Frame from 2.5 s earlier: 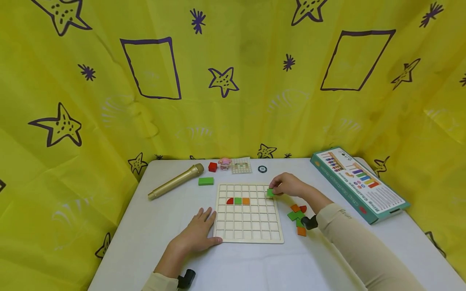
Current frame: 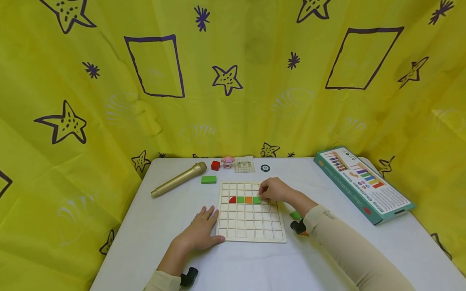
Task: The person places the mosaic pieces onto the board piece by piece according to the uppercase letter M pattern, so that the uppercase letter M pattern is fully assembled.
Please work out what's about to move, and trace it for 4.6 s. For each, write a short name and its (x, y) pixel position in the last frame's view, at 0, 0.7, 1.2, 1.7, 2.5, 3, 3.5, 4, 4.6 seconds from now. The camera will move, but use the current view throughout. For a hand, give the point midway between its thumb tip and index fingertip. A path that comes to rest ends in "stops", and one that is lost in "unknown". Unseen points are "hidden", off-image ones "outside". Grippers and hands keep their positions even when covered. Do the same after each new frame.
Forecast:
red quarter-circle mosaic tile: (306, 208) (306, 208) (306, 208) (306, 208) (306, 208) (308, 206) (308, 199) (300, 192) (287, 189)
right hand: (264, 197) (277, 196) (289, 197) (298, 200) (309, 210) (311, 211) (310, 204) (300, 193) (290, 190)

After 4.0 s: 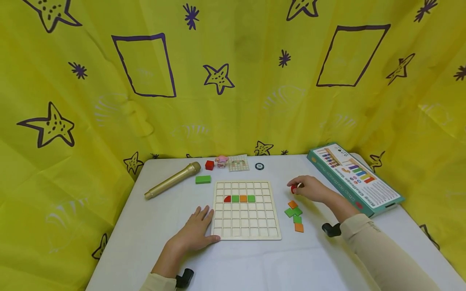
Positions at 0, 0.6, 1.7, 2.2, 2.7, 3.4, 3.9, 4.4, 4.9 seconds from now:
red quarter-circle mosaic tile: (293, 189) (281, 186) (261, 195) (259, 197) stops
right hand: (294, 190) (284, 187) (265, 194) (262, 197) (262, 198) (265, 197) (277, 197) (285, 202) (289, 209)

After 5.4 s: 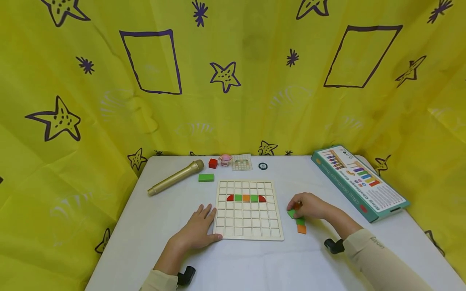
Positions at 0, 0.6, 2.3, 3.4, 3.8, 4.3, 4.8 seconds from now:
green square mosaic tile: (292, 213) (293, 213) (260, 197) (234, 201) (231, 204) stops
right hand: (295, 215) (295, 217) (264, 195) (238, 198) (234, 201) stops

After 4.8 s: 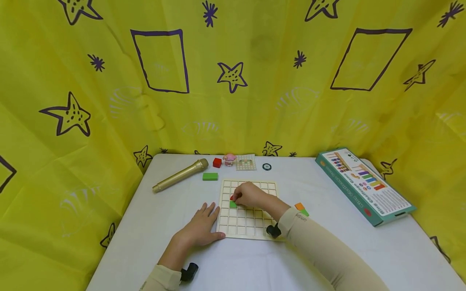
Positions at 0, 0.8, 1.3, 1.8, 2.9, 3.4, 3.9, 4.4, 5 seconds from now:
orange square mosaic tile: (299, 206) (299, 206) (299, 206) (299, 206) (299, 205) (300, 206) (301, 205) (297, 201) (285, 196)
right hand: (237, 203) (254, 199) (266, 197) (281, 198) (302, 206) (303, 207) (303, 208) (301, 201) (290, 195)

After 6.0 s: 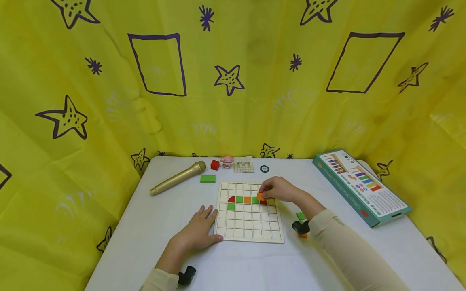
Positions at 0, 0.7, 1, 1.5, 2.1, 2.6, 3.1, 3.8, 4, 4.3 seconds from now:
orange square mosaic tile: (261, 196) (248, 202) (244, 204) (236, 207) (232, 212) stops
right hand: (264, 195) (253, 200) (248, 202) (241, 205) (236, 209) (236, 213) (236, 214) (244, 207) (247, 205) (254, 203)

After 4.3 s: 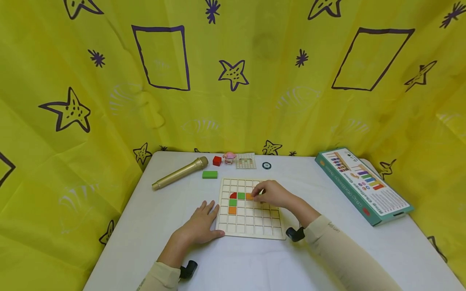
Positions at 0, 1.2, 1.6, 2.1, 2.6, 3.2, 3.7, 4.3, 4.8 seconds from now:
green square mosaic tile: (303, 212) (303, 212) (303, 212) (303, 212) (302, 212) (303, 212) (298, 208) (284, 199) (271, 198)
right hand: (256, 199) (289, 202) (296, 204) (302, 210) (306, 214) (306, 214) (302, 205) (287, 197) (275, 195)

